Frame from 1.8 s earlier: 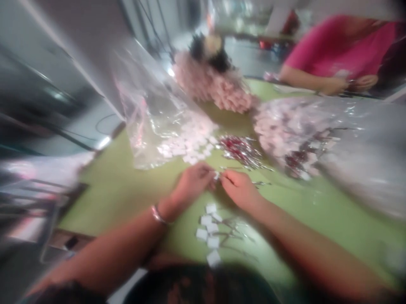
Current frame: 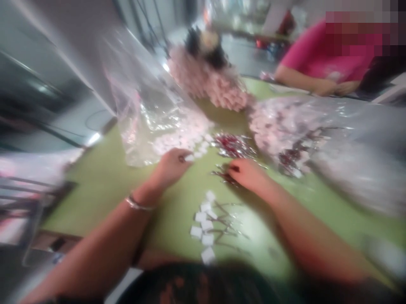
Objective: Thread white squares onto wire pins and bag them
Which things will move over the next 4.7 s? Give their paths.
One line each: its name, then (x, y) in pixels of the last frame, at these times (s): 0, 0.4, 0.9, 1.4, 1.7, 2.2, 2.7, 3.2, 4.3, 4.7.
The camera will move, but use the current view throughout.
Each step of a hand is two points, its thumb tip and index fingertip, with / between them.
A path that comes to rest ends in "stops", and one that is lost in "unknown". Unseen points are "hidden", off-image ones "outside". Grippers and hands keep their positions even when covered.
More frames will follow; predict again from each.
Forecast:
white square: (189, 158) (199, 163) (204, 168) (206, 168) (208, 170) (208, 169) (210, 174) (211, 176) (208, 206) (208, 206)
wire pin: (223, 172) (219, 173) (213, 175) (212, 177) (215, 176) (217, 174) (218, 179) (218, 179) (225, 214) hidden
left hand: (192, 162)/(192, 156) (204, 168)/(202, 161) (206, 169)/(208, 162) (206, 166)/(206, 165) (207, 169)/(209, 165) (209, 169)/(210, 169) (210, 176)/(212, 172) (212, 176)/(211, 175) (198, 162)/(199, 157) (204, 161)/(203, 156)
right hand: (230, 169)/(231, 175) (223, 175)/(223, 179) (218, 178)/(221, 186) (214, 180)/(217, 190) (217, 178)/(220, 187) (219, 178)/(223, 184) (217, 182)/(221, 188) (219, 182)/(224, 190) (224, 167)/(225, 170) (227, 157)/(226, 160)

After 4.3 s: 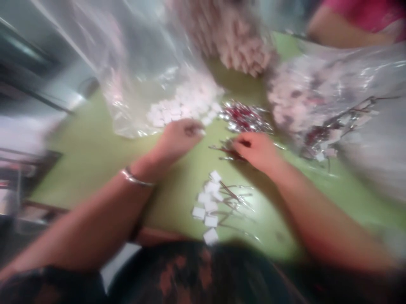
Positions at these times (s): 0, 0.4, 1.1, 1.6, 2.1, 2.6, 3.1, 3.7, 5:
white square: (200, 132) (206, 135) (211, 141) (212, 140) (214, 142) (215, 144) (214, 146) (219, 147) (219, 191)
wire pin: (230, 144) (235, 134) (222, 144) (224, 144) (224, 144) (225, 145) (226, 144) (228, 145) (236, 193)
left hand: (202, 137)/(203, 131) (210, 134)/(209, 129) (211, 139)/(214, 133) (212, 139)/(213, 129) (215, 140)/(215, 138) (217, 140)/(214, 144) (217, 139)/(215, 146) (220, 145)/(218, 147) (195, 136)/(192, 144)
right hand: (233, 144)/(234, 148) (240, 130)/(238, 134) (228, 147)/(229, 154) (232, 145)/(230, 150) (232, 146)/(231, 151) (235, 147)/(234, 157) (236, 146)/(235, 156) (236, 145)/(236, 158) (240, 163)/(238, 165)

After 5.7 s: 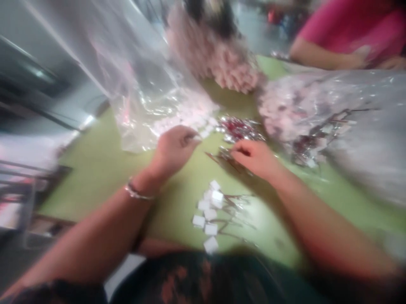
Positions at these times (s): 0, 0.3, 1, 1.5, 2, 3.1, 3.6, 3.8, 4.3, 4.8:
white square: (197, 138) (205, 151) (213, 156) (219, 163) (214, 172) (218, 198) stops
wire pin: (227, 152) (219, 156) (222, 161) (226, 166) (225, 173) (237, 199) stops
white square: hidden hidden hidden hidden hidden (192, 137) (205, 148) (210, 152) (214, 155) (219, 165)
wire pin: hidden hidden hidden hidden hidden (246, 147) (236, 152) (235, 150) (223, 160) (227, 166)
left hand: (198, 141)/(198, 139) (207, 146)/(210, 143) (213, 153)/(215, 153) (220, 163)/(218, 163) (201, 143)/(195, 137) (194, 140)/(195, 137) (205, 148)/(208, 143) (212, 153)/(212, 149) (213, 156)/(215, 152) (216, 165)/(219, 159)
right hand: (232, 154)/(233, 158) (226, 159)/(232, 170) (224, 165)/(228, 175) (225, 165)/(232, 176) (223, 179)/(230, 186) (246, 151)/(244, 150) (243, 160)/(238, 164) (242, 152)/(237, 155) (228, 163)/(230, 172) (226, 169)/(231, 176)

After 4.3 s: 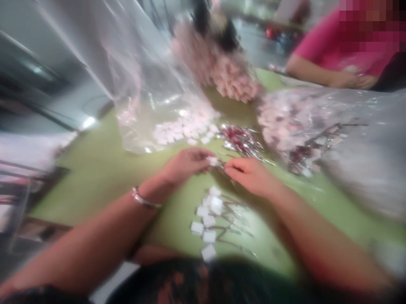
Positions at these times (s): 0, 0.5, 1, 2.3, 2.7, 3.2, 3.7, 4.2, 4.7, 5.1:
white square: (213, 161) (218, 171) (213, 180) (213, 179) hidden hidden hidden hidden hidden hidden
wire pin: (222, 166) (226, 173) (223, 184) (226, 188) hidden hidden hidden hidden hidden hidden
white square: hidden hidden hidden (206, 156) (222, 186) (222, 184) (211, 164) (213, 161) (214, 160) (217, 166)
wire pin: hidden hidden hidden (222, 166) (228, 163) (228, 159) (218, 172) (220, 174) (223, 172) (225, 177)
left hand: (213, 162)/(214, 158) (215, 171)/(218, 166) (204, 151)/(207, 147) (212, 161)/(210, 159) (222, 187)/(223, 189) (221, 184)/(226, 185) (213, 160)/(212, 159) (213, 159)/(214, 157) (212, 158)/(213, 158) (213, 166)/(213, 164)
right hand: (227, 170)/(229, 179) (225, 175)/(230, 183) (223, 186)/(225, 194) (226, 171)/(227, 176) (232, 166)/(233, 172) (235, 169)/(230, 166) (222, 178)/(225, 185) (222, 179)/(227, 188) (223, 173)/(227, 184) (221, 173)/(227, 183)

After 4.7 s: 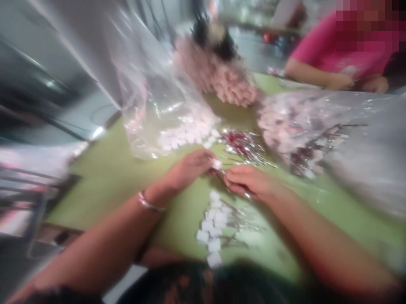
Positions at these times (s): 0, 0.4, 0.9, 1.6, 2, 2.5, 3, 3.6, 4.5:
white square: (216, 164) (219, 170) (214, 196) (214, 196) (214, 196) (214, 196) (214, 196) hidden hidden
wire pin: (225, 176) (227, 181) (230, 206) (230, 206) (230, 206) (230, 206) (230, 206) hidden hidden
white square: hidden hidden hidden (185, 145) (193, 151) (212, 166) (214, 168) (215, 192) (218, 181)
wire pin: hidden hidden (222, 165) (222, 165) (222, 166) (221, 170) (222, 171) (226, 189) (233, 190)
left hand: (215, 162)/(215, 162) (216, 170)/(215, 168) (184, 143)/(187, 147) (183, 149)/(186, 144) (192, 154)/(198, 147) (211, 161)/(214, 160) (214, 166)/(213, 167) (209, 161)/(209, 161) (207, 159)/(208, 160)
right hand: (225, 177)/(230, 187) (224, 176)/(230, 186) (228, 195)/(238, 205) (233, 169)/(233, 173) (228, 170)/(228, 175) (224, 173)/(225, 181) (227, 172)/(228, 181) (224, 189)/(227, 196) (231, 167)/(230, 171)

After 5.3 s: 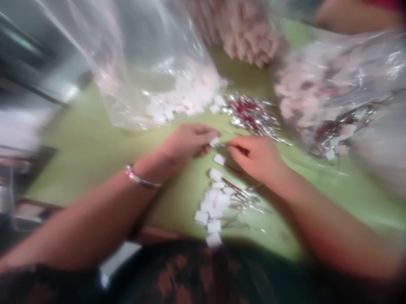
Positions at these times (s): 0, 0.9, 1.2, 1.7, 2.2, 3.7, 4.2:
white square: (214, 142) (219, 146) (224, 149) (229, 146) (229, 146) hidden hidden
wire pin: (225, 144) (226, 149) (232, 158) (241, 168) (241, 168) hidden hidden
white square: hidden hidden hidden hidden (204, 128) (221, 139) (223, 142)
wire pin: hidden hidden hidden hidden (244, 127) (245, 165) (242, 167)
left hand: (218, 134)/(218, 139) (222, 150)/(222, 152) (223, 152)/(218, 155) (195, 125)/(197, 126) (207, 129)/(204, 131) (224, 141)/(221, 137) (224, 144)/(220, 141)
right hand: (231, 148)/(228, 154) (231, 154)/(232, 161) (230, 163)/(236, 169) (245, 137)/(243, 138) (247, 130)/(245, 134) (229, 153)/(238, 165) (229, 148)/(241, 163)

